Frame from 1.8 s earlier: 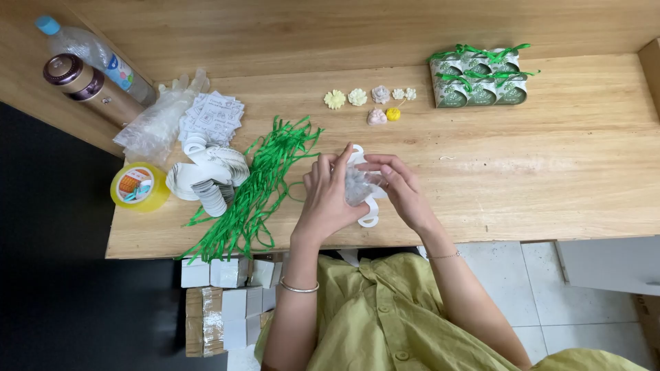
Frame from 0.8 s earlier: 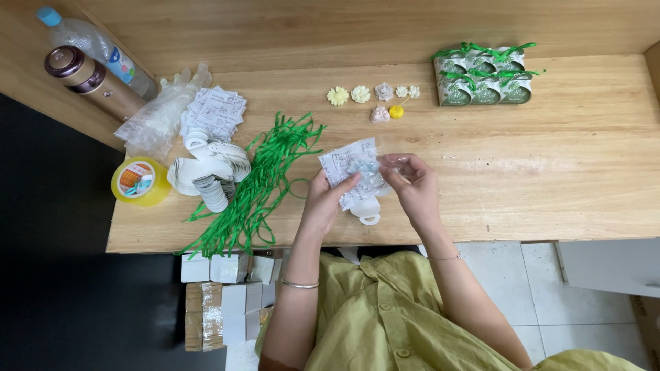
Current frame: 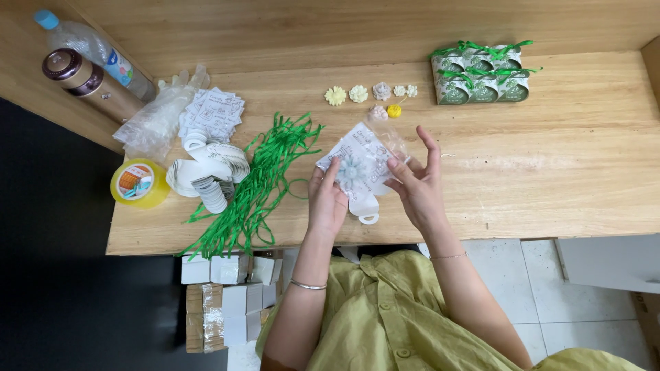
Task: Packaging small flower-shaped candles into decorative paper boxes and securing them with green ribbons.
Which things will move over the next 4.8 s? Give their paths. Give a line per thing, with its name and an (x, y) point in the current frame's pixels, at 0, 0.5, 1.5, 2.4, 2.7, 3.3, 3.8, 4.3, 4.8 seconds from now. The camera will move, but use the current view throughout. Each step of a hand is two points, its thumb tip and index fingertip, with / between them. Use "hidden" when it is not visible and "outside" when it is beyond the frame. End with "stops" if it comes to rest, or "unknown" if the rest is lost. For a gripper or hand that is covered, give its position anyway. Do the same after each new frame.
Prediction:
clear bag with flower candle and printed card: (360, 162) (367, 172) (380, 189) (352, 180) (366, 187) (364, 198) (363, 198) hidden hidden
green and white folding paper box: (363, 199) (363, 199) (363, 199) (363, 199) (363, 199) (363, 199) (357, 161) (369, 170) (368, 192)
left hand: (334, 161)/(337, 153) (355, 179)/(337, 147) (384, 215)/(377, 152) (360, 186)/(340, 181) (361, 186)/(351, 188) (356, 195)/(338, 156) (357, 196)/(350, 173) (361, 195)/(354, 180) (343, 208)/(328, 180)
right hand: (393, 163)/(415, 130) (388, 173)/(386, 161) (395, 164)/(390, 163) (402, 167)/(391, 161) (376, 189)/(372, 183) (369, 197)/(371, 193) (367, 203)/(375, 194) (374, 205)/(370, 201) (371, 197)/(366, 192)

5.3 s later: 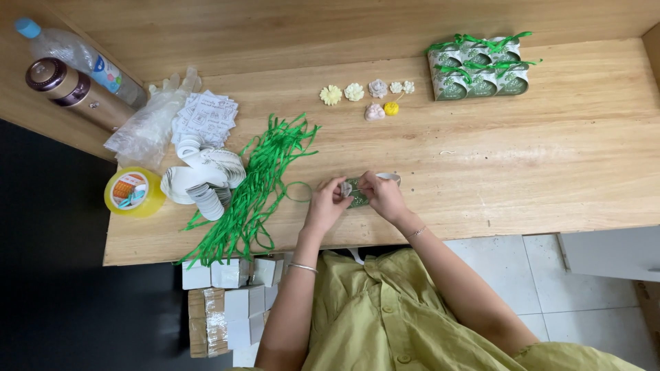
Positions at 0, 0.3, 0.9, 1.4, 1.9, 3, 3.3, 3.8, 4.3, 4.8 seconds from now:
green and white folding paper box: (356, 191) (358, 192) (359, 194) (358, 192) (363, 191) (371, 188) (367, 190) (367, 190) (362, 192) (360, 193)
left hand: (350, 198)/(345, 177) (358, 204)/(351, 179) (353, 201)/(354, 181) (359, 195)/(352, 189) (359, 193)/(354, 189) (370, 186)/(360, 187) (366, 187)/(356, 191) (370, 189)/(359, 192) (368, 204)/(353, 181) (354, 194)/(352, 191)
right hand: (365, 189)/(363, 184) (364, 191)/(364, 183) (368, 189)/(365, 182) (363, 192)/(361, 186) (368, 190)/(366, 184) (374, 187)/(372, 184) (373, 187)/(371, 183) (372, 187)/(374, 191) (380, 185)/(379, 181) (373, 196)/(369, 175)

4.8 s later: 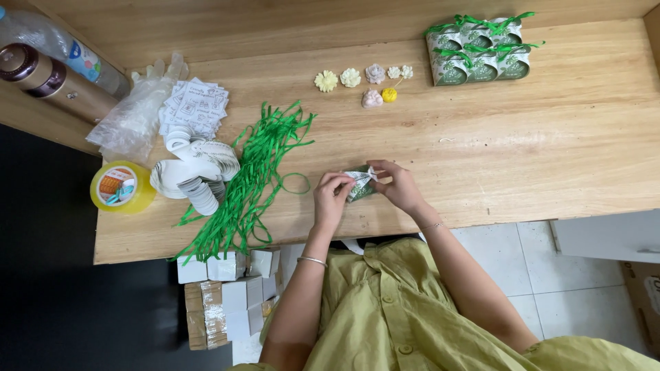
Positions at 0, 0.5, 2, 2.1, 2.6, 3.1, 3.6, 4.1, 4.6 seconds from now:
green and white folding paper box: (360, 182) (357, 185) (346, 184) (345, 185) (351, 178) (365, 183) (373, 172) (368, 177) (364, 174)
green ribbon: hidden hidden hidden hidden hidden (350, 162) (410, 207) (374, 203) (367, 195)
left hand: (353, 183)/(351, 180) (352, 183)/(350, 182) (344, 184)/(341, 192) (326, 173)/(319, 175) (273, 140)/(265, 141) (359, 176)/(358, 178) (369, 169)/(372, 153) (365, 177)/(367, 169) (361, 169)/(357, 170)
right hand: (372, 184)/(368, 162) (364, 187)/(367, 172) (347, 185)/(344, 181) (346, 185)/(346, 181) (356, 180)/(350, 178) (353, 156)/(351, 147) (405, 176)/(404, 173) (372, 178)/(373, 174) (371, 184)/(365, 172)

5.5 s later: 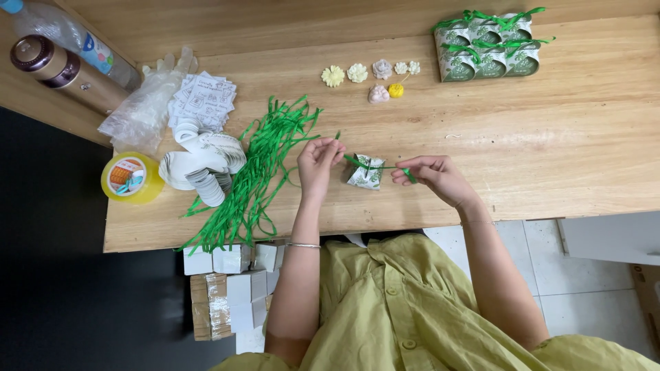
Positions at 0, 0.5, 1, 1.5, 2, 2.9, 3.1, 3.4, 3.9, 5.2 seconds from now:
green ribbon: (368, 166) (371, 157) (375, 150) (368, 159) (364, 159) (370, 163) stops
left hand: (333, 143)/(333, 141) (361, 143)/(360, 139) (380, 151)/(379, 146) (373, 156)/(363, 152) (360, 152)/(360, 152) (318, 169)/(316, 166) (315, 169)/(311, 166) (315, 165)/(310, 164) (367, 172)/(370, 160) (357, 157)/(363, 161)
right hand: (413, 169)/(398, 164) (388, 142)/(380, 145) (378, 153)/(376, 163) (377, 164)/(373, 156) (388, 150)/(391, 134) (431, 152)/(435, 155) (431, 150)/(434, 152) (429, 153)/(432, 154) (373, 171)/(376, 167) (388, 161)/(385, 163)

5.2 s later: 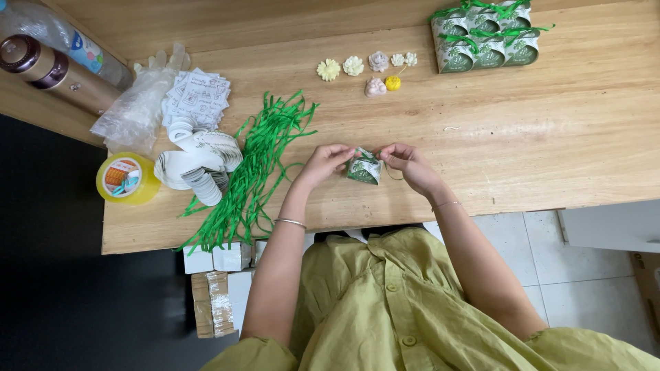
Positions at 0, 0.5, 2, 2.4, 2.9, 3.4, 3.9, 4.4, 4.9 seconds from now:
left hand: (353, 152)/(359, 155) (368, 156)/(368, 151) (367, 158)/(365, 150) (366, 161)/(365, 155) (368, 157)/(364, 155) (367, 157)/(370, 162) (357, 158)/(352, 157) (351, 160)/(341, 160) (346, 197)/(346, 196)
right hand: (383, 155)/(380, 157) (377, 155)/(373, 149) (370, 161)/(380, 154) (369, 162)/(380, 155) (377, 159)/(381, 156) (371, 165)/(374, 160) (381, 162)/(384, 156) (391, 162)/(396, 159) (375, 169)/(370, 163)

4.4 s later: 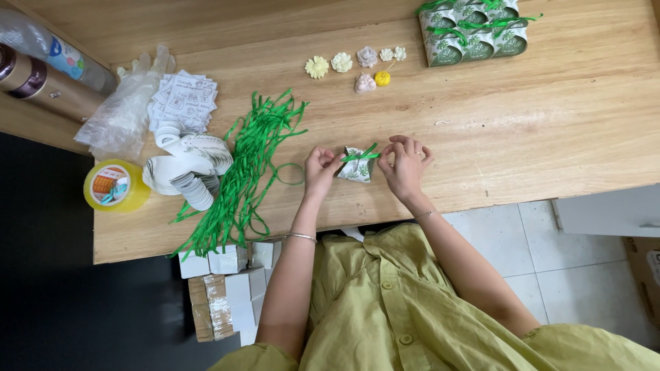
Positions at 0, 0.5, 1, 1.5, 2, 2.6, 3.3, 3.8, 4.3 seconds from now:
green and white folding paper box: (357, 165) (365, 159) (455, 74) (456, 60) (463, 69) (434, 65) stops
green ribbon: (360, 157) (368, 152) (459, 65) (460, 52) (467, 60) (450, 49) stops
green and white folding paper box: hidden hidden hidden hidden hidden (171, 159) (183, 149) (165, 151) (325, 134)
left hand: (343, 156)/(332, 156) (338, 193)/(338, 192) (332, 218)/(332, 218) (331, 218)/(332, 219) (332, 217)/(333, 218) (196, 178)/(176, 164) (182, 163)/(180, 164) (152, 146)/(138, 144) (323, 174)/(330, 169)
right hand: (382, 156)/(387, 153) (366, 164)/(361, 158) (458, 76)/(461, 69) (463, 60)/(466, 54) (473, 66)/(474, 60) (366, 137)/(361, 124) (339, 178)/(333, 172) (338, 181)/(332, 176) (337, 143)/(330, 140)

